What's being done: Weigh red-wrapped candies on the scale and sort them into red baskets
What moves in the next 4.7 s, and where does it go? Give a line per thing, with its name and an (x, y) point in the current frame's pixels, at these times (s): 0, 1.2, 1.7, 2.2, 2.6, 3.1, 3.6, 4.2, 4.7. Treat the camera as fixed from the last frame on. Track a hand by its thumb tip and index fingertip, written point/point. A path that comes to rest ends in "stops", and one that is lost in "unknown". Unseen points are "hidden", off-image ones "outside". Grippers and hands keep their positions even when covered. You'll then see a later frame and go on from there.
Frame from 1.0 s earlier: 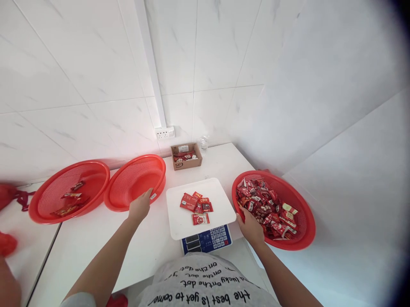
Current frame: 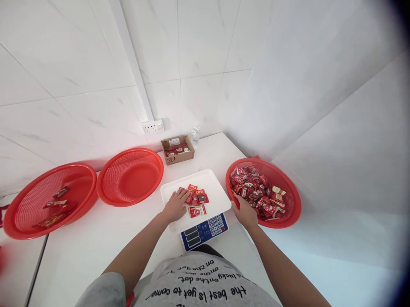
large red and gold packet: (184, 194) (203, 213) (200, 211) (200, 209) (199, 203) (169, 185) (143, 183) stops
left hand: (184, 207)/(190, 193) (211, 212)/(205, 208) (207, 211)/(202, 208) (208, 211)/(202, 209) (206, 208)/(204, 211) (174, 186)/(174, 187) (192, 193)/(197, 186) (184, 193)/(191, 186) (176, 189)/(179, 185)
right hand: (234, 201)/(235, 195) (208, 203)/(208, 208) (205, 203)/(205, 206) (206, 200)/(207, 205) (208, 197)/(207, 200) (216, 194)/(213, 194) (232, 196)/(229, 190) stops

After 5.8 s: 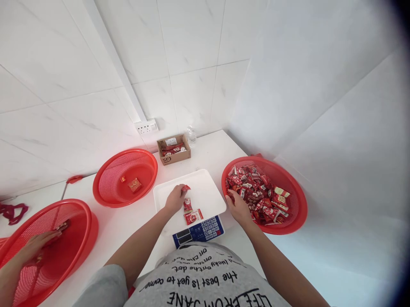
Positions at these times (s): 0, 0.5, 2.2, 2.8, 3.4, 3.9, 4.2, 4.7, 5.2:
red and black candy packets: (186, 188) (136, 179) (144, 175) stops
red and white candy packets: (193, 216) (193, 216) hidden (127, 192) stops
red candy packet with white lettering: hidden hidden hidden hidden hidden (246, 188) (207, 185) (195, 192) (195, 192)
pinkish-red candy packet: hidden hidden hidden hidden hidden hidden (193, 199) (183, 198) (172, 196)
left hand: (185, 192)/(187, 189) (153, 177)/(152, 173) unknown
right hand: (228, 196)/(227, 190) (228, 196)/(227, 190) (231, 193)/(228, 186) (237, 207)/(236, 191) (253, 190)/(258, 182) (248, 184)/(251, 178) (205, 192)/(205, 183) (201, 196)/(201, 186) (239, 192)/(236, 185)

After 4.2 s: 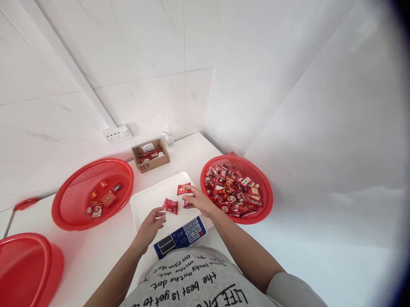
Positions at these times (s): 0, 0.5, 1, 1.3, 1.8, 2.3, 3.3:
red candy packet with white lettering: (184, 189) (174, 197) stops
pinkish-red candy packet: (170, 206) (162, 206) (150, 206) stops
left hand: (165, 215)/(164, 210) (167, 212)/(164, 200) (178, 217)/(181, 206) (172, 221)/(176, 209) (170, 224)/(174, 213) (171, 224)/(174, 213) (168, 224)/(173, 217)
right hand: (183, 196)/(182, 187) (179, 201)/(180, 191) (215, 191)/(213, 184) (222, 209)/(221, 197) (220, 197)/(222, 194) (229, 186)/(229, 185) (219, 189)/(218, 193)

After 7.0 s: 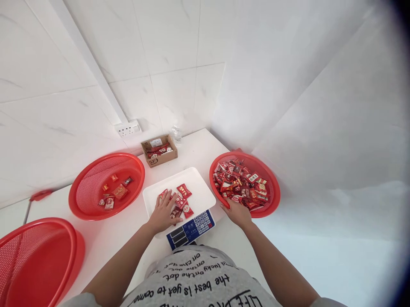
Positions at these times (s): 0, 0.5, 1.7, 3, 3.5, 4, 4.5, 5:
red plastic basket: (107, 186) (107, 186) (107, 186) (100, 213) (95, 229) outside outside outside
red plastic basket: (37, 264) (37, 264) (37, 264) (37, 264) (2, 266) (71, 207) (92, 199) (109, 186)
left hand: (182, 218)/(177, 194) (183, 213)/(180, 195) (189, 216)/(192, 201) (69, 228)/(44, 230) (59, 230)/(55, 229) (63, 248)/(81, 230) (103, 225)/(113, 216) (173, 205)/(169, 188)

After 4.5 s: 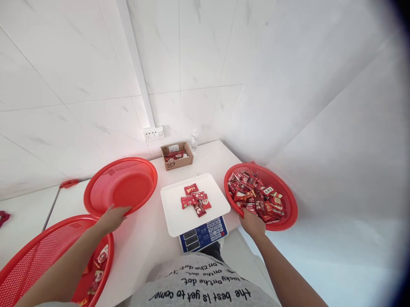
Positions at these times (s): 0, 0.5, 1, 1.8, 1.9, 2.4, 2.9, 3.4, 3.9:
red plastic basket: (121, 187) (135, 178) stops
red candy packet with white lettering: (191, 189) (191, 189) (191, 193) (151, 175) (151, 175) (155, 172) stops
bunch of red candy packets: (201, 204) (201, 204) (201, 204) (201, 204) (201, 204) (207, 204) (204, 211) (169, 185) (150, 190)
left hand: (125, 214)/(132, 208) (190, 205)/(186, 188) (203, 203)/(198, 196) (161, 175)/(157, 174) (160, 175)/(154, 172) (211, 215)/(212, 198) (207, 211)/(205, 209) (171, 185)/(171, 186) (163, 191)/(160, 186)
right hand: (242, 214)/(241, 212) (242, 214)/(241, 210) (242, 214)/(241, 210) (243, 215)/(241, 212) (243, 215)/(241, 212) (243, 215)/(241, 211) (243, 215)/(242, 212) (243, 215)/(241, 211) (238, 204)/(238, 205)

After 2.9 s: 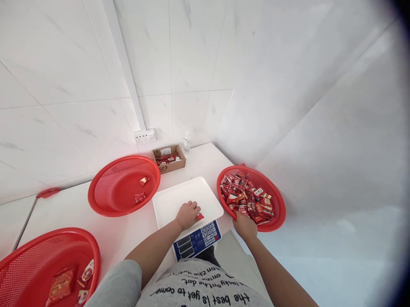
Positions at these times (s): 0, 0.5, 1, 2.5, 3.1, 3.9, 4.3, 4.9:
bunch of red candy packets: (197, 216) (162, 191) (141, 197) stops
handful of dark red candies: hidden hidden hidden (235, 203) (219, 198) (196, 196) (196, 197) (187, 205)
red and white candy packet: hidden hidden hidden hidden hidden hidden (237, 205) (220, 196)
left hand: (200, 216)/(199, 213) (163, 191)/(163, 192) (154, 198)/(151, 192) (168, 215)/(169, 210) (172, 216)/(173, 212) (201, 215)/(199, 196) (197, 209)/(197, 198) (180, 221)/(180, 208)
right hand: (236, 218)/(234, 215) (236, 218)/(234, 214) (231, 208)/(230, 208) (235, 210)/(235, 204) (216, 199)/(215, 190) (246, 208)/(246, 199) (241, 209)/(239, 201) (221, 203)/(220, 200)

